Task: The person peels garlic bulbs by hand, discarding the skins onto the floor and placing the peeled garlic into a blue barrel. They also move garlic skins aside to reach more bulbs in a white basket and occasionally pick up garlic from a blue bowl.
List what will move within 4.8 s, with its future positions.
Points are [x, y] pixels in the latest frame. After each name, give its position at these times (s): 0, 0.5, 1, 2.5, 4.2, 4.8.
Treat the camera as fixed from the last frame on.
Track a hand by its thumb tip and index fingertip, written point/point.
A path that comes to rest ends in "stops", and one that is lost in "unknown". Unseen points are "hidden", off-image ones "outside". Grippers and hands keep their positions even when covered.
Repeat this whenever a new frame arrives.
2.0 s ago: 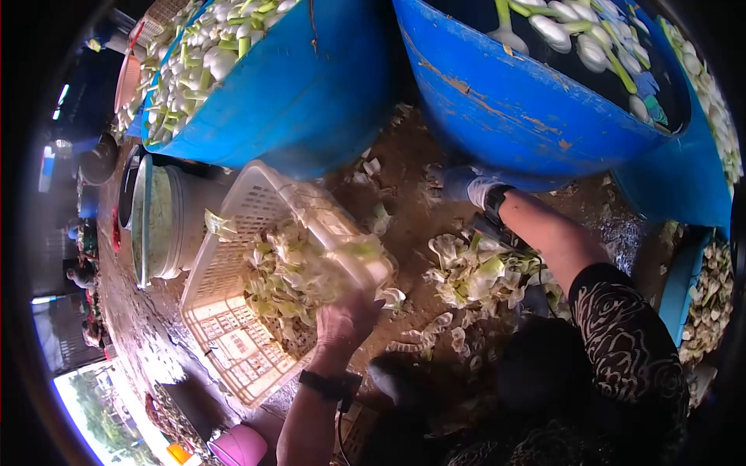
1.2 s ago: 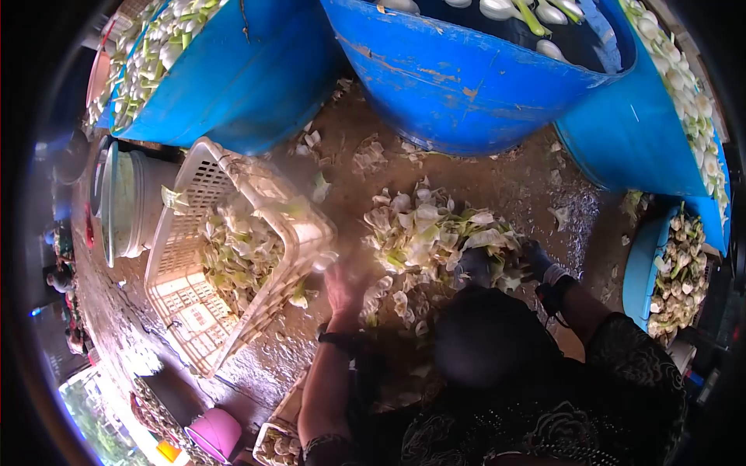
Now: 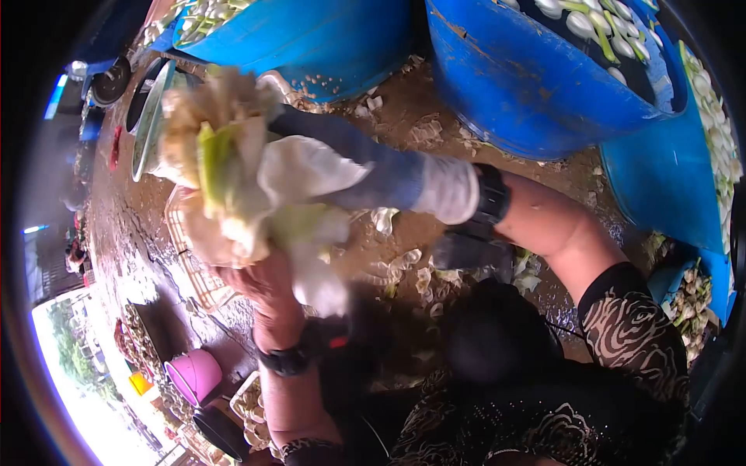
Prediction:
bunch of garlic skins: [239, 175] [285, 183] [285, 183] hidden hidden hidden
left hand: [255, 206]/[235, 183] [446, 320]/[453, 300] [428, 269]/[432, 253] [355, 186]/[351, 164] unknown
right hand: [284, 209]/[258, 139] [515, 237]/[509, 221] [520, 256]/[521, 248] [613, 300]/[616, 288] [628, 370]/[632, 371] [632, 372]/[629, 367]

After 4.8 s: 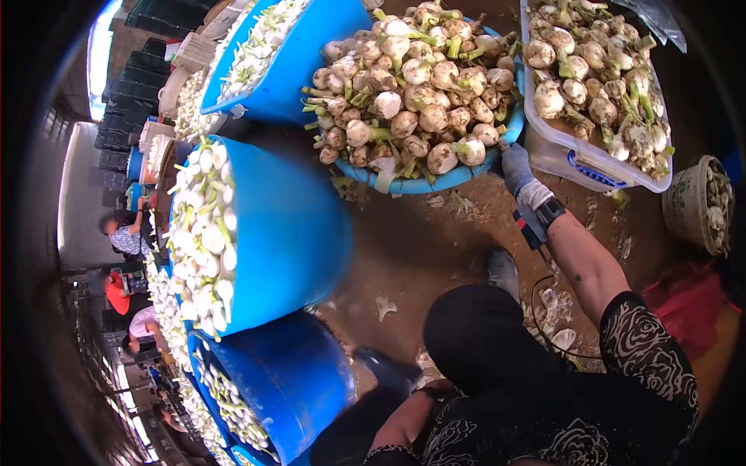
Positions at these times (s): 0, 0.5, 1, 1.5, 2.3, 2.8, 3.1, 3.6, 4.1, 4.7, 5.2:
large garlic bulb with green stem: [358, 133] [358, 133] [358, 133] [358, 133] [358, 133] [358, 133] [358, 133] [358, 133] [358, 133] [307, 181] [325, 232]
right hand: [501, 138]/[498, 144] [504, 157]/[504, 143] [527, 151]/[524, 152] [244, 287]/[260, 172] [266, 170]/[289, 165] [283, 164]/[302, 161] [278, 161]/[299, 163] [322, 132]/[325, 137] [349, 143]/[362, 126] [315, 187]/[310, 169] [310, 220]/[315, 211]

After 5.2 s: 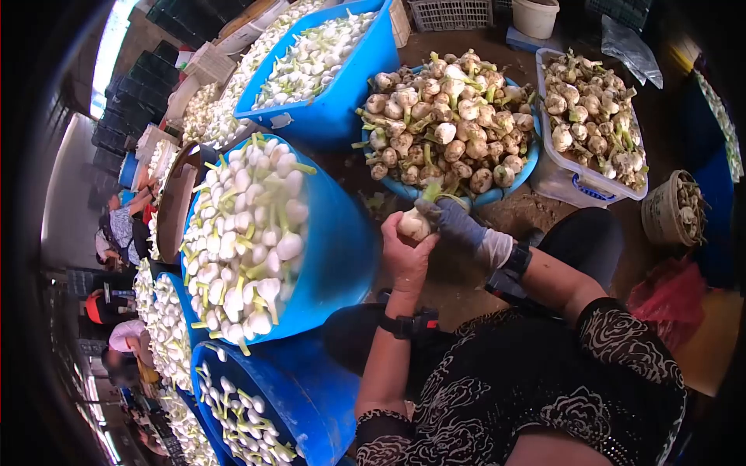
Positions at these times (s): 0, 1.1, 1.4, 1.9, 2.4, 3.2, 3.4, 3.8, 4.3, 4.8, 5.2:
large garlic bulb with green stem: [414, 224] [415, 229] [412, 227] [410, 231] [409, 232] [424, 255] [405, 251] [412, 246] [411, 235] [424, 251] [297, 68]
small knife: hidden hidden hidden hidden [430, 235] [433, 238] [434, 238] [436, 240] stops
left hand: [437, 235]/[404, 214] [425, 233]/[407, 218] [398, 227]/[412, 215] [410, 228]/[416, 223] [417, 229]/[406, 223] [414, 249]/[428, 236] [391, 242]/[410, 230] [397, 231]/[416, 215] [397, 222]/[402, 213] [430, 234]/[429, 234] [316, 118]/[335, 120]
right hand: [417, 206]/[412, 203] [423, 215]/[421, 209] [428, 218]/[421, 212] [426, 220]/[419, 211] [430, 222]/[420, 209] [458, 211]/[454, 202] [463, 218]/[464, 211] [440, 246]/[426, 232] [459, 247]/[450, 223] [442, 252]/[436, 250] [451, 255]/[454, 251]

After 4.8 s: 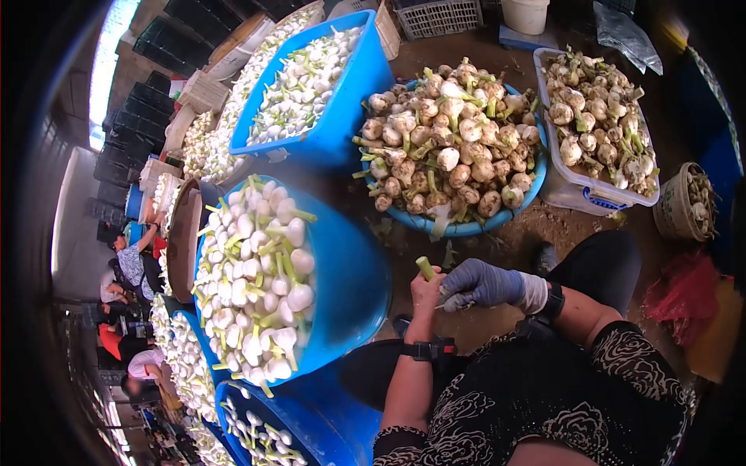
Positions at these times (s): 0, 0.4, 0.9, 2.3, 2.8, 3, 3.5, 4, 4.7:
large garlic bulb with green stem: [436, 287] [284, 112] hidden hidden hidden hidden hidden hidden hidden
small garlic bulb with green stem: [415, 204] [415, 204] [417, 200] [448, 264] [448, 267] [441, 267] [444, 269] [452, 266] [460, 270]
small knife: [446, 304] [451, 280] [455, 266] [476, 278] stops
left hand: [441, 271]/[440, 270] [310, 171]/[331, 166] [428, 198]/[404, 201] [424, 259]/[438, 251] [422, 259]/[451, 260] [452, 263]/[434, 255] [450, 273]/[431, 260] [459, 271]/[441, 256] [463, 274]/[456, 260]
right hand: [453, 308]/[446, 305] [464, 291]/[466, 285] [458, 275]/[461, 271] [462, 260]/[457, 251] [461, 260]/[456, 249] [460, 261]/[458, 246] [458, 269]/[458, 260] [467, 248]/[465, 244] [466, 256]/[469, 250]

